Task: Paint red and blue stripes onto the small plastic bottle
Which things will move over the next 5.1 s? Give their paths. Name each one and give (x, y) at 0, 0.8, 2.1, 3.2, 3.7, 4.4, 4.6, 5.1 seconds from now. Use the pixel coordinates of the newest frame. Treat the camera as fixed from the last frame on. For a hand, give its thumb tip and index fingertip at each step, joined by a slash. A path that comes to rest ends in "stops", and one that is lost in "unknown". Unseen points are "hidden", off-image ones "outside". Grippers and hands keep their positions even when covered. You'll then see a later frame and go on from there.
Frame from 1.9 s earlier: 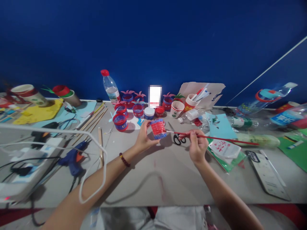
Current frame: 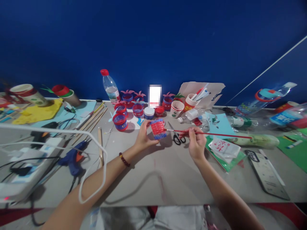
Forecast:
long red paintbrush: (206, 134) (205, 133) (209, 136) (202, 139) (208, 135) (206, 136) stops
left hand: (159, 139)/(152, 122) (161, 140)/(157, 122) stops
right hand: (191, 128)/(187, 132) (188, 128)/(184, 132) (192, 129)/(187, 132) (181, 134)/(176, 136) (190, 128)/(186, 130) (186, 130)/(182, 133) (189, 129)/(184, 131) (189, 128)/(185, 131)

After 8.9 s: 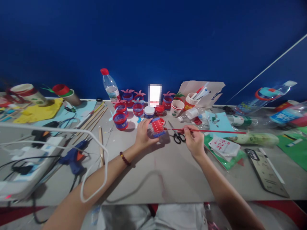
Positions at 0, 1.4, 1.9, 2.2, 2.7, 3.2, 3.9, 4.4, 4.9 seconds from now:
long red paintbrush: (203, 131) (175, 97) (174, 98) (174, 98) (174, 97) stops
right hand: (185, 127)/(182, 130) (165, 101)/(164, 104) (165, 102)/(163, 104) (166, 102)/(164, 104) (167, 102)/(165, 104) (167, 102)/(166, 104) (166, 102)/(164, 104) (166, 102)/(164, 104) (167, 103)/(166, 105)

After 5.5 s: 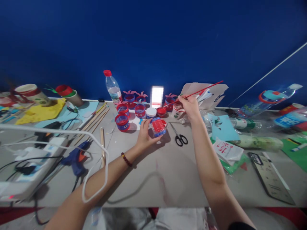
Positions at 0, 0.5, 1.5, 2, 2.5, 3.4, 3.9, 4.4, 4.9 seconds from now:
long red paintbrush: (191, 95) (201, 104) (194, 112) (198, 110) (194, 112) (195, 113) (197, 115) (194, 116) (194, 117)
right hand: (176, 95)/(179, 98) (179, 105)/(180, 109) (167, 119)/(169, 124) (172, 117)/(172, 121) (169, 120)/(168, 125) stops

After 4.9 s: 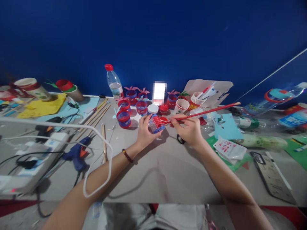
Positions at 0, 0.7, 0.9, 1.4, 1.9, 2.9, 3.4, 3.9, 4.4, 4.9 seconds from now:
long red paintbrush: (199, 114) (201, 113) (199, 113) (200, 111) (201, 110) (202, 109) (203, 109) (202, 110) (203, 108) (203, 107)
right hand: (172, 119)/(169, 122) (172, 118)/(169, 121) (172, 119)/(169, 122) (172, 118)/(170, 122) (172, 117)/(171, 120) (173, 117)/(172, 121) (174, 117)/(171, 121) (173, 117)/(171, 120) (174, 115)/(173, 119) (176, 114)/(174, 117)

